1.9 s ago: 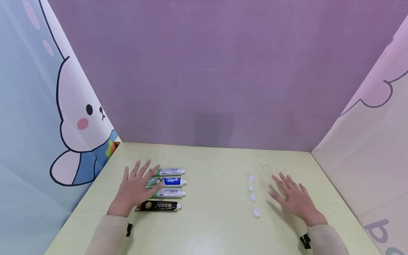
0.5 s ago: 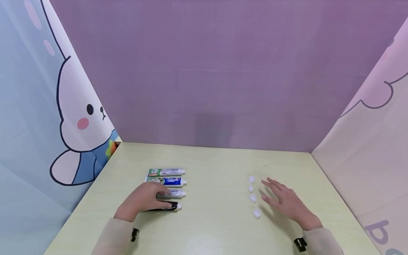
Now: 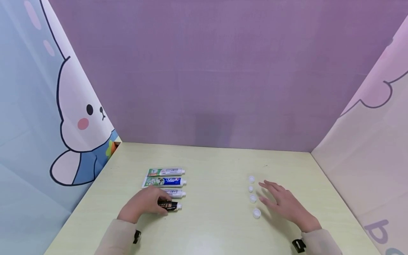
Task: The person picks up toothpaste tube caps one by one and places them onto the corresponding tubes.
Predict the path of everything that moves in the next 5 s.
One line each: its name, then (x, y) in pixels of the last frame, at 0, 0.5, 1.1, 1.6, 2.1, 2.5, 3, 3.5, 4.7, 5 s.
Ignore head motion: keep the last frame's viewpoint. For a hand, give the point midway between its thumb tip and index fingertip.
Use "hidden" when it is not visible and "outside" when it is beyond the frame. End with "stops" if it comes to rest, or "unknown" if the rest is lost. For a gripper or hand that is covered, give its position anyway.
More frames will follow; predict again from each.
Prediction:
black toothpaste tube: (164, 205) (164, 204) (164, 202) (166, 199) (171, 196) (179, 195) (190, 195) (196, 194) (201, 195) (201, 195)
white toothpaste cap: (257, 213) (257, 213) (257, 213) (257, 213) (257, 213) (257, 213) (257, 213) (257, 213) (254, 207) (251, 206)
left hand: (168, 209) (168, 208) (169, 207) (172, 203) (178, 200) (186, 198) (198, 198) (205, 197) stops
right hand: (259, 191) (258, 194) (259, 195) (259, 198) (258, 201) (257, 206) (254, 212) (254, 215) (251, 208) (249, 208)

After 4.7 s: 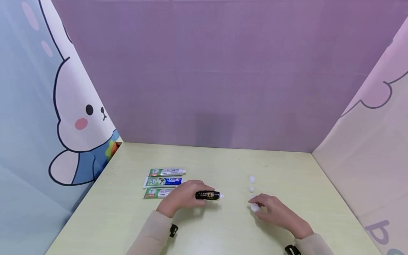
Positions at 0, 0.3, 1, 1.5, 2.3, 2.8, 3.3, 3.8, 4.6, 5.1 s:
white toothpaste cap: (255, 208) (252, 206) (245, 199) (239, 197) (231, 199) (229, 199) stops
right hand: (252, 208) (250, 208) (242, 201) (237, 199) (230, 202) (228, 202) (226, 199) stops

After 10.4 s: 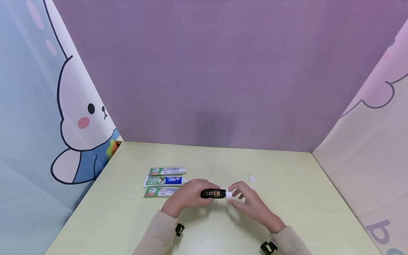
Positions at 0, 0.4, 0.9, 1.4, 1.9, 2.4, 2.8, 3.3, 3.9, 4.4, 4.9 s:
black toothpaste tube: (207, 193) (207, 194) (207, 195) (207, 194) (207, 195) (208, 195) (209, 195) (211, 196) (215, 199) (215, 203) (215, 207)
white toothpaste cap: (229, 194) (230, 195) (229, 195) (230, 195) (230, 195) (231, 195) (232, 196) (236, 197) (240, 200) (239, 204) (237, 207)
left hand: (215, 194) (215, 195) (216, 196) (215, 196) (216, 196) (216, 196) (217, 197) (210, 199) (203, 201) (203, 205) (203, 209)
right hand: (227, 196) (228, 198) (228, 198) (227, 198) (228, 199) (226, 197) (224, 199) (229, 201) (233, 202) (233, 206) (233, 209)

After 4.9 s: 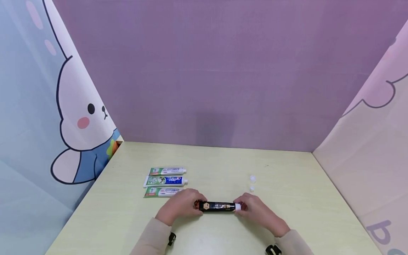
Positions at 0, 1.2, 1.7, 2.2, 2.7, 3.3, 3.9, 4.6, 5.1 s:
green and white toothpaste tube: (163, 192) (163, 192) (163, 192) (163, 192) (171, 192) (171, 191) (174, 187) (188, 186) (199, 187)
left hand: (203, 209) (201, 204) (188, 194) (179, 194) (174, 196) (174, 194) (180, 188) (197, 188) (208, 189)
right hand: (234, 209) (234, 208) (239, 204) (243, 200) (246, 198) (249, 196) (251, 195) (253, 196) (252, 198)

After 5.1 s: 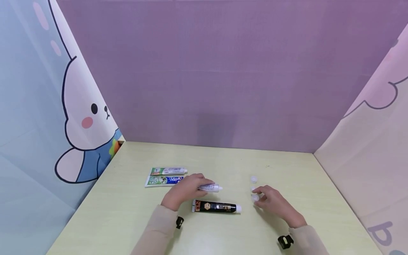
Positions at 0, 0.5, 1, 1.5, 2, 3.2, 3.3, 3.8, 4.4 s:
green and white toothpaste tube: (204, 188) (209, 189) (210, 190) (210, 190) (211, 190) (212, 190) stops
white toothpaste cap: (255, 198) (255, 198) (255, 199) (256, 198) (254, 197) (244, 192) (243, 192) (239, 191) (233, 192)
left hand: (209, 189) (213, 190) (214, 191) (215, 191) (215, 191) (217, 192) stops
right hand: (253, 199) (253, 201) (253, 201) (254, 200) (252, 199) (241, 194) (240, 193) (237, 194) (232, 195)

